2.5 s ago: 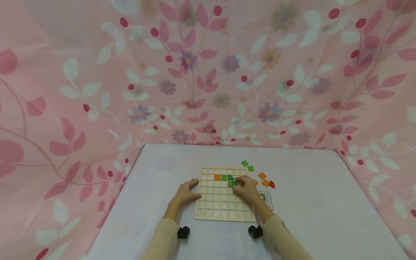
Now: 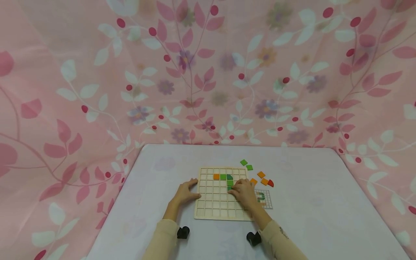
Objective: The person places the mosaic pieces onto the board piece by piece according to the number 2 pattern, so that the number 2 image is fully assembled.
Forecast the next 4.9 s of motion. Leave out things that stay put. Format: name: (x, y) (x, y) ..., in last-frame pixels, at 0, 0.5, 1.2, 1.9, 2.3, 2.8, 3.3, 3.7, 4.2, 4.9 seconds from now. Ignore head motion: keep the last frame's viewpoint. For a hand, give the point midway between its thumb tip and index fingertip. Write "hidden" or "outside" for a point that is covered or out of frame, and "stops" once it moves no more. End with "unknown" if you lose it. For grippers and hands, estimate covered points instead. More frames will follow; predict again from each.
light green square tile: (250, 168) (250, 168) (249, 168) (250, 169) (253, 171) (246, 175) (225, 187) (222, 188) stops
right hand: (229, 192) (231, 190) (248, 169) (249, 169) (252, 174) (247, 177) (224, 188) (219, 190) (219, 193) (225, 189)

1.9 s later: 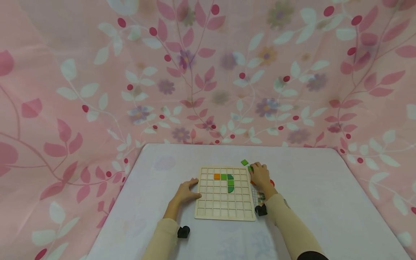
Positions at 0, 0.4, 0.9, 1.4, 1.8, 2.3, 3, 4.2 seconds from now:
light green square tile: (251, 169) (253, 171) (247, 175) (226, 186) (223, 188) stops
right hand: (250, 169) (253, 174) (247, 177) (225, 188) (220, 190) (220, 193) (225, 189) (269, 185)

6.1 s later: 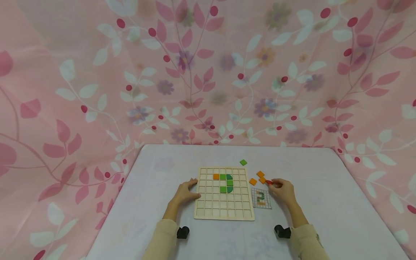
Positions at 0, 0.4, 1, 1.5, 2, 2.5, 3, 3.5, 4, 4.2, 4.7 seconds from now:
red quarter-circle tile: (269, 182) (245, 179) (218, 187) (217, 187) stops
right hand: (270, 185) (245, 181) (219, 188) (216, 190) (214, 191) (214, 192) (214, 191) (218, 192) (227, 181) (238, 170) (241, 165)

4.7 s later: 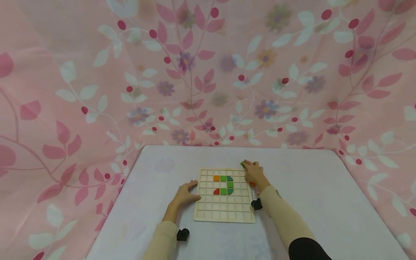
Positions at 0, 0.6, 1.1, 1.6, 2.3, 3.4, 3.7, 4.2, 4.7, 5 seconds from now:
light green square tile: (243, 164) (248, 167) (247, 167) (251, 171) (250, 170) (218, 197) (217, 198) stops
right hand: (242, 167) (247, 170) (246, 169) (249, 172) (249, 172) (217, 199) (214, 198) stops

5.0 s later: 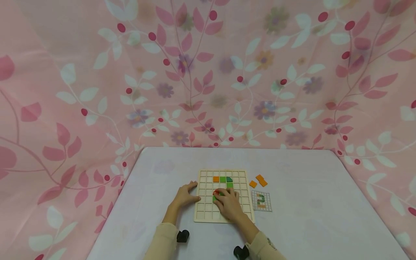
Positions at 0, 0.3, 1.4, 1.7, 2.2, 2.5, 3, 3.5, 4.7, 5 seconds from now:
orange square tile: (263, 183) (263, 183) (263, 183) (263, 183) (263, 182) (263, 182) (264, 182) (264, 182) (237, 192) (226, 195)
right hand: (212, 198) (211, 199) (215, 200) (230, 191) (263, 181) (262, 182) (264, 183) (265, 185) (238, 195) (225, 199)

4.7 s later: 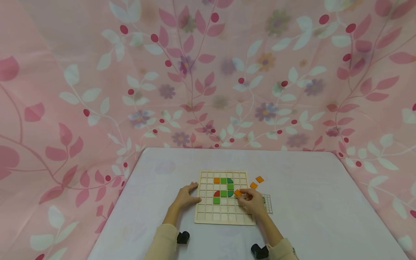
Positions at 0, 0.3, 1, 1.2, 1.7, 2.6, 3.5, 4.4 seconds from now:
orange square tile: (238, 193) (227, 197) (217, 204) (216, 204) (215, 206) stops
right hand: (238, 196) (226, 200) (216, 205) (214, 205) (213, 206) (213, 208) (212, 210) (244, 188)

